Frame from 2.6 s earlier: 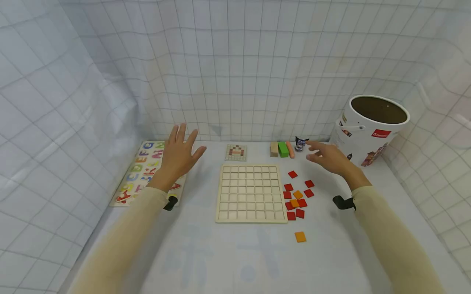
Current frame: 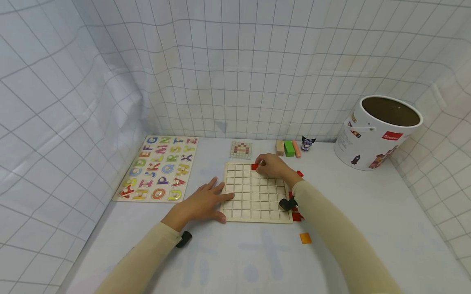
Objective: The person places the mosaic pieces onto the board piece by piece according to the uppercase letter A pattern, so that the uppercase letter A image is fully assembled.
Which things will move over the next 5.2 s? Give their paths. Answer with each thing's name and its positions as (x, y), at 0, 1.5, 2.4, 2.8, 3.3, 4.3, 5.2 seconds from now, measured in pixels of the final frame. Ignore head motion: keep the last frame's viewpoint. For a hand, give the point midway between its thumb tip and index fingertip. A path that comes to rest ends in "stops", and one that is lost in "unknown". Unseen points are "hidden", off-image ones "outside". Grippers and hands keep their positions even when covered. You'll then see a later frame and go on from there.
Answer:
red square mosaic tile: (300, 173) (300, 173) (299, 175) (301, 173) (286, 170) (263, 174) (263, 174)
right hand: (249, 167) (299, 172) (293, 175) (295, 173) (279, 170) (257, 175) (300, 184)

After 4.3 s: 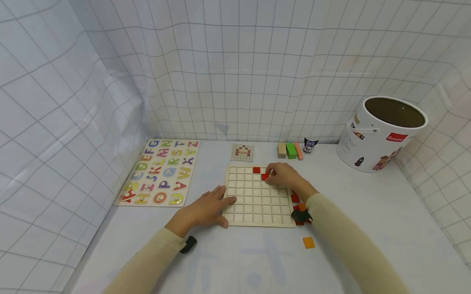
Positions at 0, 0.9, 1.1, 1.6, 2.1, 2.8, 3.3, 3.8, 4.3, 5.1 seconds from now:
red square mosaic tile: (317, 197) (317, 197) (317, 197) (317, 197) (322, 195) (311, 185) (282, 180) (274, 181) stops
right hand: (258, 178) (303, 187) (305, 191) (306, 193) (306, 198) (299, 186) (271, 180) (264, 181) (264, 184) (273, 182)

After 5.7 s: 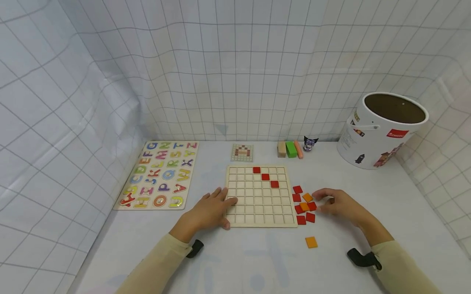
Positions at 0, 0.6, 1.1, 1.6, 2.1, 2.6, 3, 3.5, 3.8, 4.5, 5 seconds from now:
red square mosaic tile: (312, 207) (312, 207) (316, 205) (318, 208) (312, 194) (280, 192) (276, 192) stops
red square mosaic tile: (297, 189) (297, 189) (297, 189) (297, 189) (297, 189) (297, 189) (297, 189) (297, 189) (297, 189) (298, 189) (302, 180)
right hand: (305, 202) (304, 205) (308, 206) (310, 208) (304, 196) (272, 192) (267, 192) (269, 190) (289, 184) (289, 190) (290, 180)

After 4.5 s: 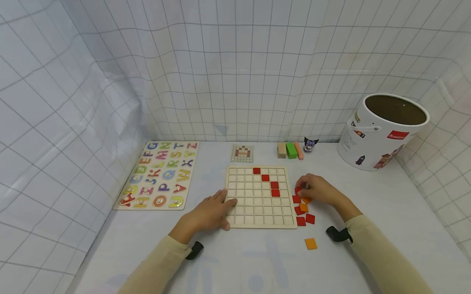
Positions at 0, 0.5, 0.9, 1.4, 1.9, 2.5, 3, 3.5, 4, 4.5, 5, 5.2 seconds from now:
red square mosaic tile: (298, 190) (302, 180) (299, 178) (296, 180) (280, 195) (276, 201) stops
red square mosaic tile: (297, 199) (297, 199) (297, 199) (297, 199) (297, 199) (297, 199) (297, 199) (296, 199) (299, 196) (302, 173) (261, 170) (251, 171)
right hand: (289, 191) (290, 181) (289, 179) (287, 180) (272, 197) (268, 202) (285, 197) (288, 198) (291, 197) (290, 175) (253, 170) (243, 173)

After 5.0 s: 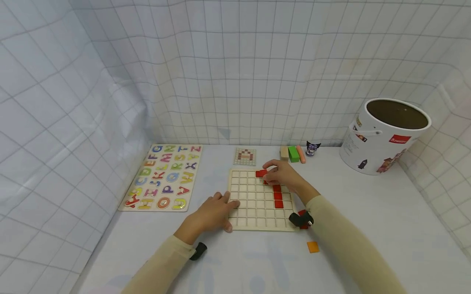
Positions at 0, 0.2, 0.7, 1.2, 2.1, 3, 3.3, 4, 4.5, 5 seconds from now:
red square mosaic tile: (263, 172) (254, 174) (251, 180) stops
red square mosaic tile: hidden hidden hidden hidden (313, 222) (314, 225) (317, 222) (271, 192) (244, 182) (242, 187)
right hand: (256, 172) (245, 176) (245, 181) (250, 176) (302, 223) (302, 226) (305, 223) (261, 192) (233, 185) (233, 188)

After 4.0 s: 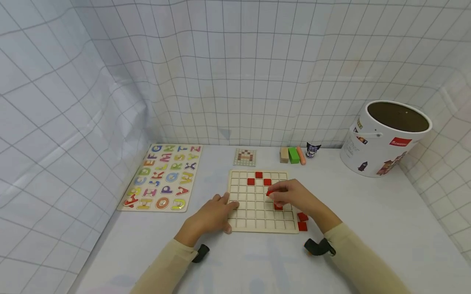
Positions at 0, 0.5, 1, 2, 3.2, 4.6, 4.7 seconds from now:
red square mosaic tile: (271, 193) (243, 182) (242, 187) stops
red square mosaic tile: (302, 216) (302, 216) (302, 216) (302, 216) (312, 207) (243, 196) (243, 196)
right hand: (260, 193) (233, 186) (232, 188) (296, 214) (299, 209) (237, 196) (236, 196)

